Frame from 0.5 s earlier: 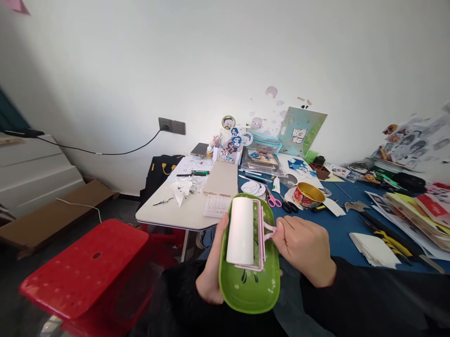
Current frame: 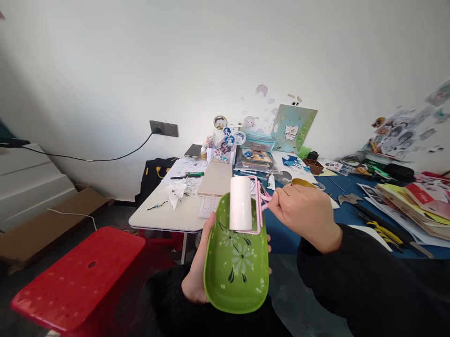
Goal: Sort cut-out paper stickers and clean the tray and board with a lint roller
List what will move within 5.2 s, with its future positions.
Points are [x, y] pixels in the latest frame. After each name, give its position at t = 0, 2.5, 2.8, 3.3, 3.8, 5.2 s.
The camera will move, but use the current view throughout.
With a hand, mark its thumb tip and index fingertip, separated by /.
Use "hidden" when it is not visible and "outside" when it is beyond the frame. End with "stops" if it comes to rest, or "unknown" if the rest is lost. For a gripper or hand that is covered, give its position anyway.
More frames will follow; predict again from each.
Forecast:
green floral plastic tray: [237, 254] [176, 218] [224, 217] [210, 172] [213, 167] [216, 166]
pink lint roller: [246, 204] [262, 219] [281, 209] [309, 214] [320, 219] [306, 220]
left hand: [216, 214]/[264, 230] [110, 224]/[167, 188] [198, 219]/[209, 204] [208, 177]/[209, 172] [216, 162]/[215, 163] [251, 188]/[249, 189]
right hand: [280, 194]/[290, 209] [243, 236]/[228, 240] [256, 223]/[256, 211] [291, 214]/[283, 210] [304, 221]/[291, 221] [294, 225]/[283, 235]

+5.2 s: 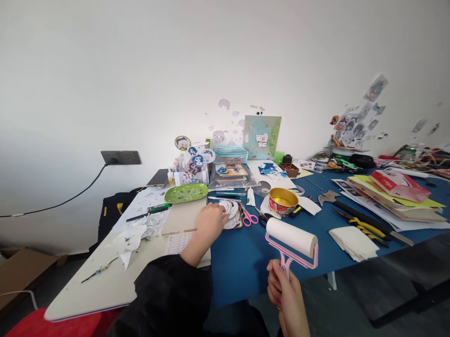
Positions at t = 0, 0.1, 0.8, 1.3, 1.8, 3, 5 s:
pink lint roller: [290, 246] [292, 246] [290, 246] [260, 237] [261, 230] [269, 236] [289, 225]
curved white paper strip: hidden hidden [226, 197] [204, 212] [211, 242] [204, 251] hidden
left hand: [227, 214]/[226, 215] [229, 214]/[227, 214] [227, 210]/[228, 206] [203, 220]/[204, 208] [210, 246]/[213, 225] [206, 257]/[203, 233] [193, 207]/[193, 223]
right hand: [277, 258]/[268, 271] [277, 258]/[269, 271] [277, 260]/[268, 272] [262, 267]/[259, 252] [269, 265]/[270, 241] [276, 267]/[278, 248] [289, 246]/[284, 241]

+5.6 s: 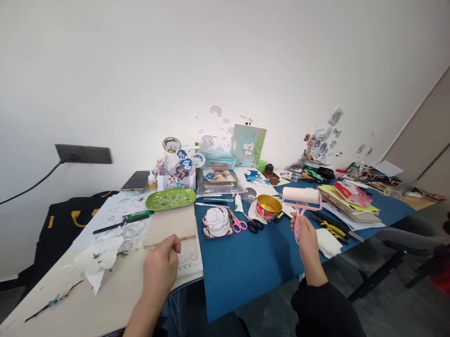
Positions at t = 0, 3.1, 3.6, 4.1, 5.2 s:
pink lint roller: [301, 202] hidden hidden [158, 215] [91, 281]
thin board with teal cartoon front and beige back: [248, 146] [250, 138] [259, 129] [282, 120] [251, 323]
right hand: [299, 215]/[292, 216] [250, 124]/[254, 119] [262, 112]/[267, 107] [300, 109]/[307, 108] outside/[332, 328]

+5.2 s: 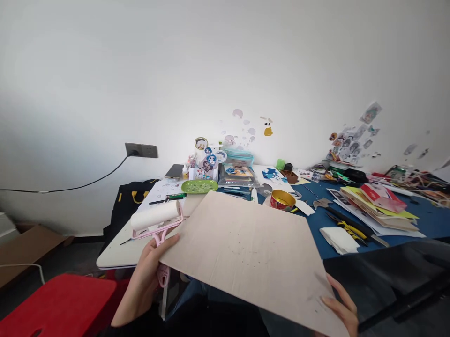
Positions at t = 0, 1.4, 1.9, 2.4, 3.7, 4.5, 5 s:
pink lint roller: [157, 223] [156, 229] [195, 190] [241, 268] [309, 294] [324, 296] [313, 289]
thin board with teal cartoon front and beige back: [252, 255] [251, 267] [251, 267] [237, 263] [235, 262] [243, 255] [241, 252]
right hand: [313, 312]/[324, 292] [156, 254]/[163, 256] [197, 205]/[185, 212] [258, 252]/[263, 281] [315, 281]/[318, 297] [326, 279]/[332, 297] [312, 273]/[312, 287]

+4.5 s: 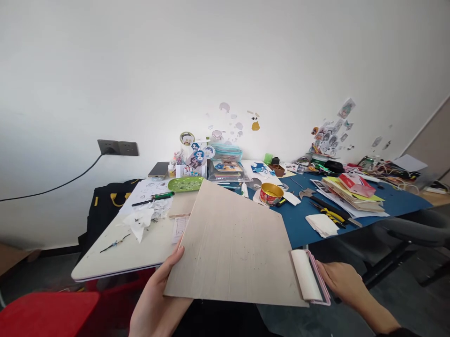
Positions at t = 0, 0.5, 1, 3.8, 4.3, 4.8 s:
pink lint roller: [310, 276] [301, 271] hidden [288, 146] [282, 187] [204, 197]
thin board with teal cartoon front and beige back: [236, 248] [233, 246] [246, 258] [219, 234] [223, 236] [234, 242]
left hand: [188, 251]/[190, 235] [189, 253]/[185, 234] [197, 265]/[199, 233] [153, 279]/[169, 224] [158, 283]/[171, 224] [180, 282]/[184, 224]
right hand: [312, 261]/[317, 276] [299, 258]/[299, 270] unknown

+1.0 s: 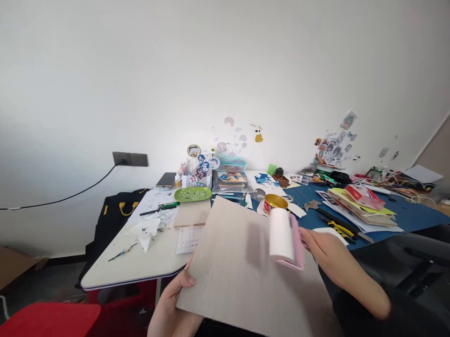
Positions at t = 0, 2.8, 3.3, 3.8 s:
pink lint roller: hidden [290, 159] [286, 198] [210, 207]
thin board with teal cartoon front and beige back: [250, 269] [225, 243] [229, 245] [239, 251]
left hand: [201, 276]/[204, 244] [160, 288]/[177, 233] [165, 292]/[179, 233] [186, 292]/[190, 234]

